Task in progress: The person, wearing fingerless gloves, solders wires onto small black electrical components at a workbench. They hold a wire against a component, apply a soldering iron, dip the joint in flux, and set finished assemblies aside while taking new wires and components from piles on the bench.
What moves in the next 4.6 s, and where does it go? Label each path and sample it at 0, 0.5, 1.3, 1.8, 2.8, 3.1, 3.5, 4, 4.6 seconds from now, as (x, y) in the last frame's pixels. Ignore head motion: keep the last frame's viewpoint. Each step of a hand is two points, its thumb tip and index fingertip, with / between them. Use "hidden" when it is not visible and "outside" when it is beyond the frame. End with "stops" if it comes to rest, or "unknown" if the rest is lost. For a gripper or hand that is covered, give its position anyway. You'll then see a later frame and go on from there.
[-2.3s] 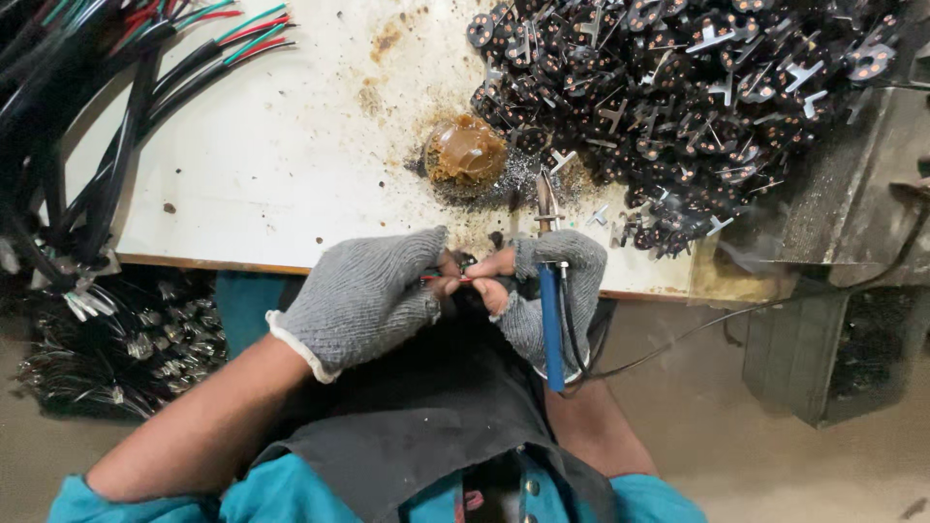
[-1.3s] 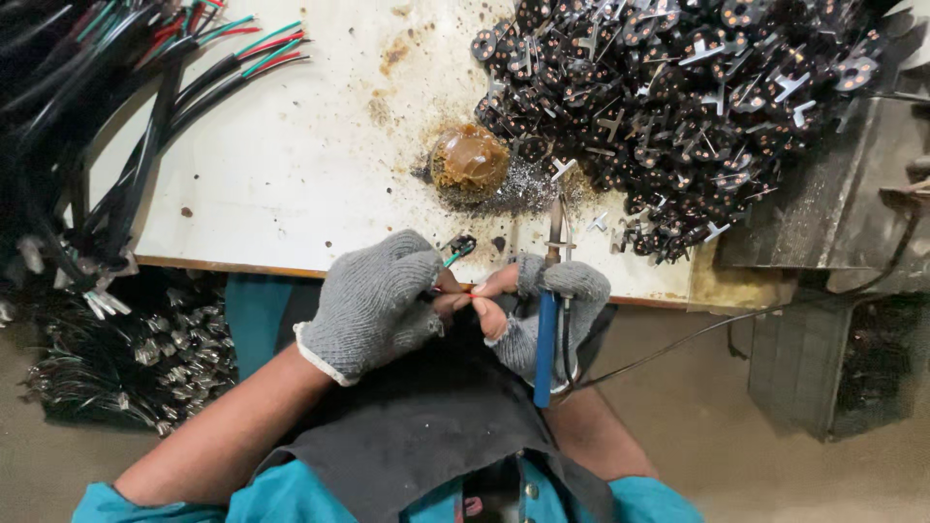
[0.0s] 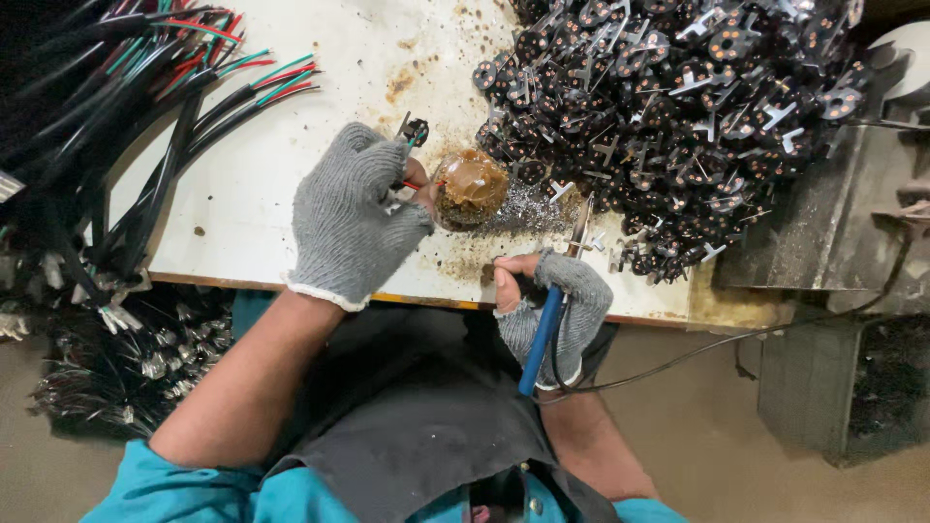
blue-handled soldering iron: (555, 295) (551, 315) (513, 306) (521, 350) (523, 360) (516, 363) (512, 359) (592, 237) (539, 297)
black cable with red and green wires: (395, 177) (447, 315) (437, 284) (434, 288) (441, 289) stops
small round black component: (416, 132) (488, 291) (456, 278) stops
left hand: (430, 193)/(411, 189) (463, 341)/(452, 328) (445, 295)/(437, 278) (451, 286)/(444, 271) (451, 295)/(445, 276) (454, 288)/(448, 273) (455, 284)/(444, 273) stops
right hand: (496, 271)/(535, 263) (476, 298)/(490, 275) (459, 290)/(474, 272) (483, 344)/(495, 303) (492, 345)/(493, 325) (487, 349)/(488, 330) (483, 348)/(489, 341) (550, 199)/(608, 186) (493, 284)/(514, 270)

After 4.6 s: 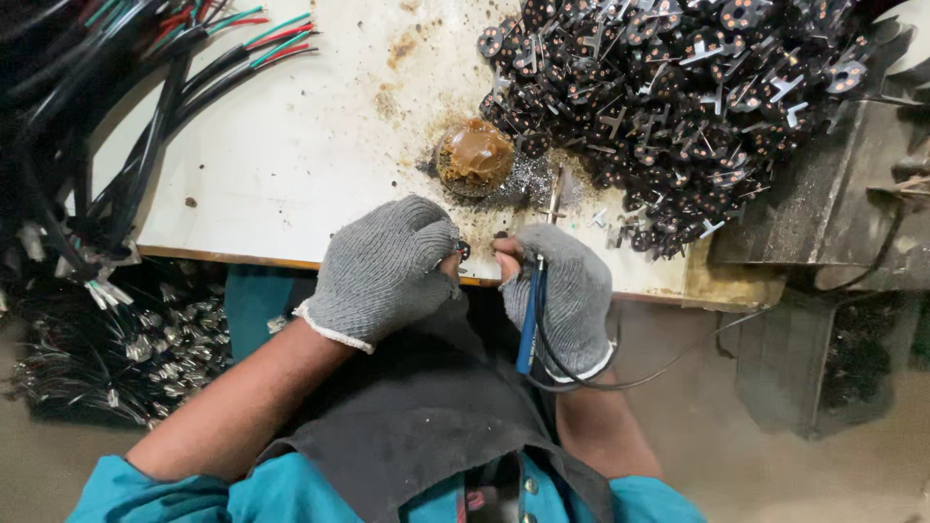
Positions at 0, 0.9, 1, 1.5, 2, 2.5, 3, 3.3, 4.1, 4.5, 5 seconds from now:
blue-handled soldering iron: (539, 273) (521, 283) (538, 283) (516, 282) (556, 323) (559, 318) (557, 318) (547, 326) (518, 286) (559, 303) (526, 335)
black cable with red and green wires: (154, 139) (154, 139) (154, 139) (149, 130) (401, 336) (430, 308) (430, 304) (420, 295) (390, 172) (428, 261) (434, 258)
small round black component: (503, 238) (487, 231) (484, 234) (471, 247) (471, 246) (471, 246) (471, 246) (471, 246) (469, 250) (457, 246) (457, 248)
right hand: (493, 261)/(515, 247) (497, 251)/(499, 244) (493, 250)/(492, 237) (462, 260)/(485, 247) (475, 302)/(482, 293) (481, 305)/(487, 296) (483, 305)/(490, 289) (475, 302)/(480, 300) (477, 261)/(490, 250) (503, 315)/(512, 267) (495, 315)/(497, 302)

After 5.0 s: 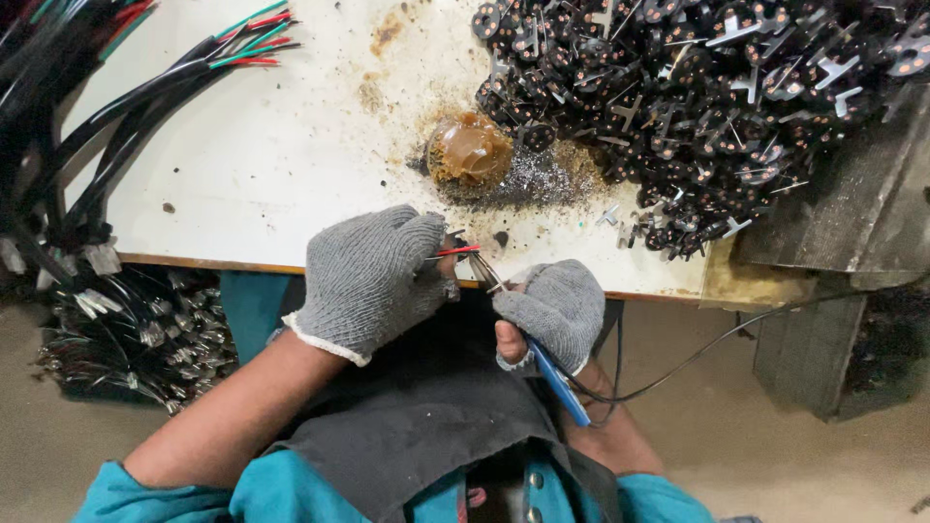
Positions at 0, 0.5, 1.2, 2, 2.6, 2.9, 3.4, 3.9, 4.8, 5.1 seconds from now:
blue-handled soldering iron: (529, 338) (511, 341) (509, 346) (550, 292) (551, 270) (552, 276) (551, 303) (562, 304) (554, 279) (556, 301)
black cable with red and green wires: (430, 257) (429, 254) (430, 255) (429, 258) (434, 258) (425, 266) (427, 291) (423, 292) (366, 188) (414, 278)
small round black component: (456, 245) (457, 247) (458, 247) (457, 243) (457, 246) (465, 259) (461, 261) (443, 236) (397, 129) (467, 255)
left hand: (450, 268)/(432, 255) (446, 267)/(435, 260) (452, 270)/(429, 257) (454, 257)/(435, 252) (451, 262)/(433, 253) (450, 269)/(441, 257) (445, 300)/(443, 278) (458, 282)/(437, 275) (420, 197)/(394, 198) (442, 293)/(436, 292)
right hand: (496, 317)/(499, 302) (488, 330)/(484, 308) (483, 304)/(480, 307) (515, 283)/(541, 253) (479, 253)/(516, 238) (478, 261)/(499, 257) (474, 287)/(487, 282) (490, 278)/(510, 274) (484, 252)/(525, 241) (462, 282)/(491, 252)

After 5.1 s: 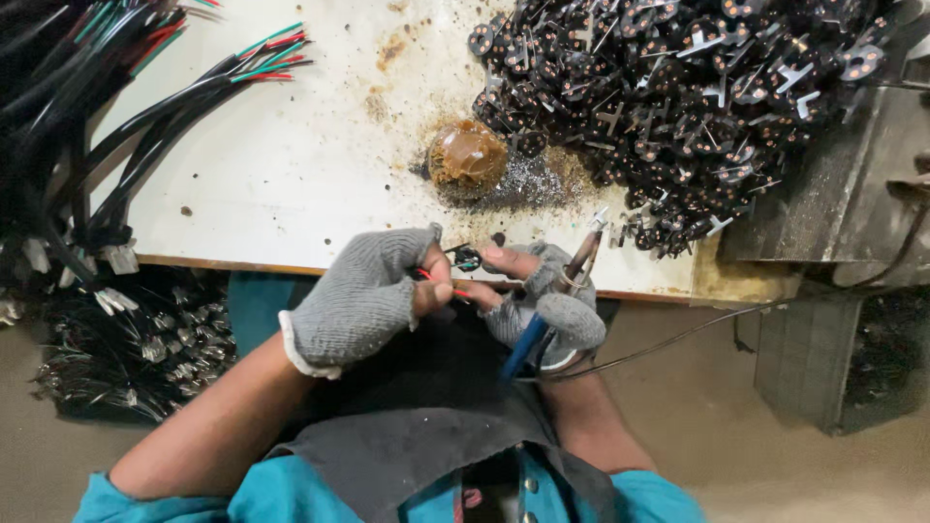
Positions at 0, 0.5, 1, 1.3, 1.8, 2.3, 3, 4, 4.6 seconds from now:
blue-handled soldering iron: (552, 302) (506, 277) (512, 286) (511, 288) (522, 336) (510, 346) (511, 342) (542, 330) (682, 290)
black cable with red and green wires: (417, 275) (427, 259) (431, 261) (430, 265) (435, 267) (439, 271) (439, 269) (435, 267) (434, 261)
left hand: (443, 295)/(437, 294) (439, 273)/(428, 257) (444, 269)/(429, 258) (447, 262)/(427, 257) (445, 261)/(433, 256) (452, 283)/(435, 265) (451, 276)/(442, 257) (448, 259)/(435, 257) (447, 254)/(429, 254)
right hand: (462, 287)/(489, 256) (471, 258)/(462, 232) (449, 273)/(469, 244) (450, 276)/(471, 245) (480, 336)/(494, 293) (485, 337)/(484, 311) (486, 329)/(488, 308) (503, 339)/(522, 309) (613, 248)/(680, 247)

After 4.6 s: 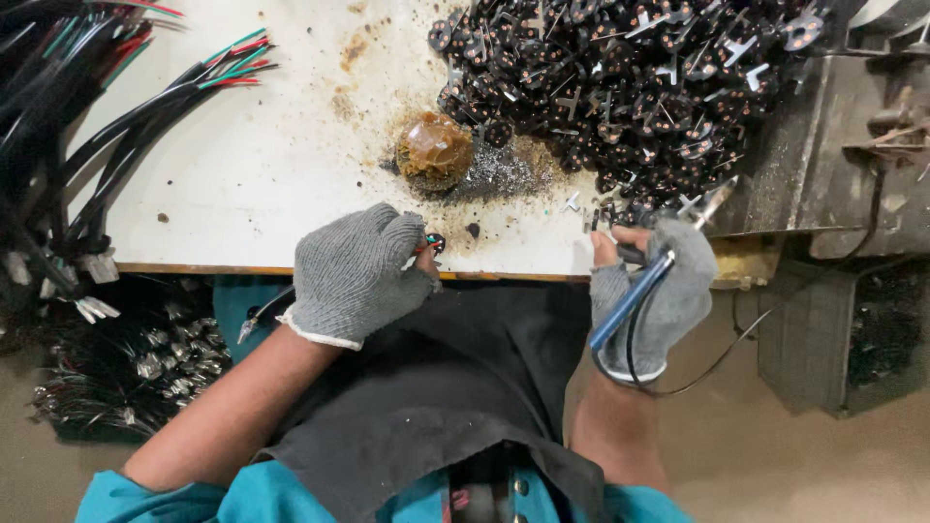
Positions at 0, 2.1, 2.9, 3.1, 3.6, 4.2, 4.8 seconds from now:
blue-handled soldering iron: (657, 270) (513, 242) (504, 276) (506, 274) (487, 271) (535, 283) (524, 310)
black cable with red and green wires: hidden hidden hidden hidden (83, 143) (361, 295) (390, 326)
small round black component: hidden hidden (464, 229) (461, 233) (440, 243) stops
left hand: (426, 250)/(407, 250) (585, 118)/outside (635, 457)/(654, 413) (618, 457)/(636, 403) (141, 164)/(89, 119) (356, 313)/(354, 295) (381, 360)/(399, 321)
right hand: (588, 235)/(652, 228) (485, 219)/(495, 192) (464, 248)/(471, 250) (461, 256)/(478, 259) (448, 258)/(456, 252) (451, 293)/(461, 259) (442, 321)/(447, 310)

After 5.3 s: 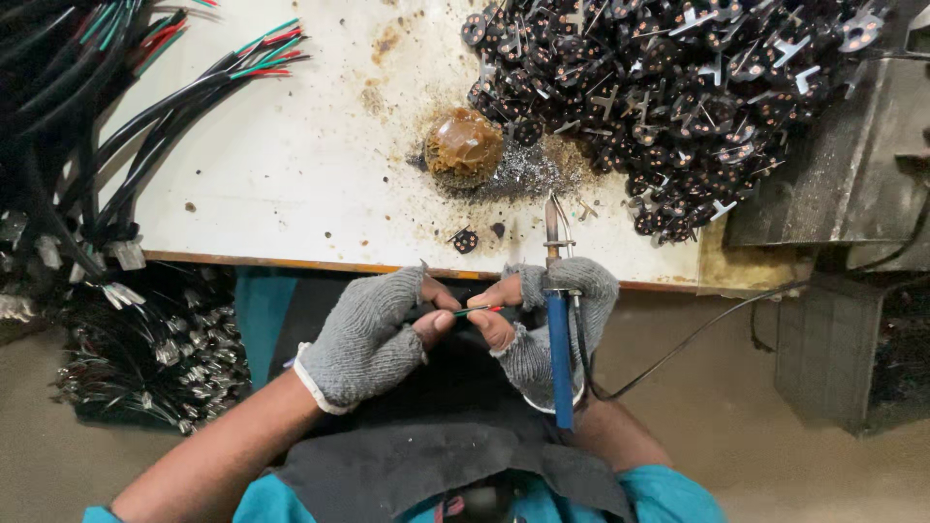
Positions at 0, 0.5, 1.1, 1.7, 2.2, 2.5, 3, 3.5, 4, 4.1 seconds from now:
blue-handled soldering iron: (558, 309) (532, 316) (549, 281) (547, 284) (543, 262) (529, 264) (529, 268) (544, 277) (525, 317) (525, 318)
black cable with red and green wires: (427, 311) (431, 335) (415, 286) (415, 281) (365, 162) (381, 165) (385, 154) (416, 243) (431, 257) (430, 257)
left hand: (450, 325)/(448, 309) (419, 363)/(426, 333) (452, 290)/(446, 281) (456, 289)/(439, 275) (411, 168)/(396, 167) (424, 174)/(403, 170) (424, 156)/(402, 152) (443, 252)/(427, 241) (452, 263)/(433, 253) (449, 261)/(431, 254)
right hand: (475, 316)/(484, 304) (474, 336)/(497, 303) (464, 287)/(476, 280) (471, 288)/(490, 274) (483, 234)/(513, 231) (478, 241)/(493, 238) (469, 265)/(488, 239) (485, 294)/(496, 254) (489, 305)/(506, 280) (493, 304)/(505, 288)

